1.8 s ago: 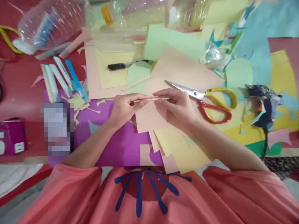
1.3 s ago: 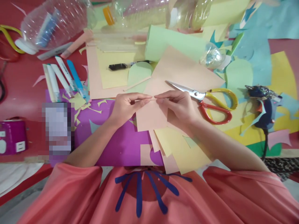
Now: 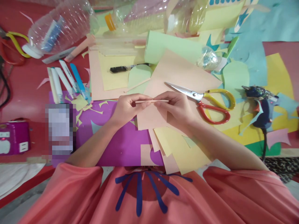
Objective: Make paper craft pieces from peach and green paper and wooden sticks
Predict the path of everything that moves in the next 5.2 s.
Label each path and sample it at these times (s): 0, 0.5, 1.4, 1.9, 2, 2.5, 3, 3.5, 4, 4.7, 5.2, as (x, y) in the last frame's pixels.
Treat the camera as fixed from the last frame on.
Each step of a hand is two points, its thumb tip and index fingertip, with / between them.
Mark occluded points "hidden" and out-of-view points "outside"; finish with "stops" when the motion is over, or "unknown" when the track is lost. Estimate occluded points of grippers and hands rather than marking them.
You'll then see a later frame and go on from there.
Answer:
left hand: (152, 102)/(152, 101) (152, 102)/(150, 102) (152, 102)/(151, 101) (148, 99)/(148, 97) (148, 99)/(148, 96) (149, 102)/(151, 99) (152, 101)/(149, 102) (152, 100)/(146, 103) (149, 97)/(147, 94) (146, 99)/(147, 98) (149, 99)/(151, 98)
right hand: (155, 104)/(153, 103) (155, 103)/(154, 105) (155, 103)/(154, 105) (156, 101)/(155, 98) (156, 101)/(155, 97) (156, 103)/(154, 100) (155, 102)/(155, 104) (156, 101)/(159, 106) (158, 97)/(156, 96) (159, 98)/(157, 96) (157, 100)/(155, 97)

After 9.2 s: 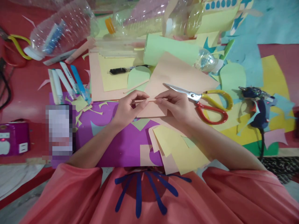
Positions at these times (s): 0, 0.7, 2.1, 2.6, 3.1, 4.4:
small peach paper roll: (151, 106) (151, 105) (156, 108) (157, 109) (157, 110) (155, 108)
left hand: (148, 101)/(148, 99) (148, 101)/(150, 101) (158, 133)/(156, 87) (158, 130)/(159, 91) (158, 133)/(161, 93) (158, 126)/(159, 93)
right hand: (155, 101)/(155, 102) (157, 102)/(155, 104) (151, 108)/(161, 115) (152, 105)/(164, 115) (149, 112)/(158, 117) (149, 111)/(158, 119)

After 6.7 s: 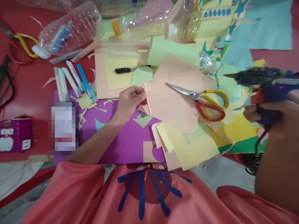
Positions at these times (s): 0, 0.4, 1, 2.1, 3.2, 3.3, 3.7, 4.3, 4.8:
small peach paper roll: (148, 98) (150, 101) (150, 102) (150, 101) (149, 99) (149, 99) (148, 97) (144, 94) (142, 92)
blue hot glue gun: (272, 85) (198, 81) (187, 91) (187, 91) (186, 94) (186, 94) (184, 96) (181, 100) (179, 102)
left hand: (150, 94)/(144, 96) (153, 98)/(146, 99) (153, 98)/(146, 98) (152, 98)/(146, 98) (150, 95)/(145, 97) (150, 95)/(144, 97) (150, 94)/(143, 95) (147, 89)/(140, 92) (143, 87)/(138, 89)
right hand: (245, 102)/(258, 101) (192, 95)/(191, 100) (176, 102)/(179, 107) (175, 100)/(178, 108) (172, 106)/(181, 111) (172, 106)/(180, 112) (171, 108)/(180, 113) (170, 112)/(172, 110) (169, 114)/(177, 115)

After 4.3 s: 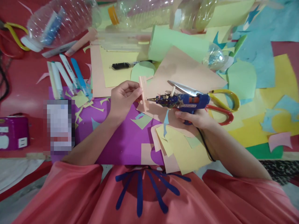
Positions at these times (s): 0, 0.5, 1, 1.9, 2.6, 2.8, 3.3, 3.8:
small peach paper roll: (143, 93) (140, 91) (139, 89) (141, 90) (144, 95) (146, 96) (149, 100) (147, 98)
left hand: (147, 88)/(139, 91) (142, 85)/(136, 87) (139, 82)/(134, 86) (141, 84)/(136, 87) (147, 91)/(141, 93) (149, 92)/(142, 93) (152, 97)/(145, 97) (151, 94)/(143, 94)
right hand: (171, 114)/(174, 112) (170, 116)/(179, 117) (170, 118)/(166, 112) (169, 118)/(173, 115) (170, 114)/(176, 115) (171, 113)/(179, 115) (175, 107)/(182, 113) (172, 111)/(182, 116)

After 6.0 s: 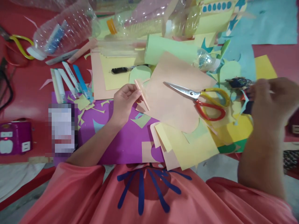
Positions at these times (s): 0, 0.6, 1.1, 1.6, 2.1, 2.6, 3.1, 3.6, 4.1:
small peach paper roll: (143, 95) (145, 95) (149, 97) (153, 98) stops
left hand: (143, 90)/(137, 94) (147, 93)/(140, 96) (149, 97)/(140, 97) (150, 103)/(147, 103) (150, 103)/(148, 102) (149, 102)/(149, 102) (151, 103)/(150, 104) (150, 102)/(149, 101) (154, 102)/(149, 102)

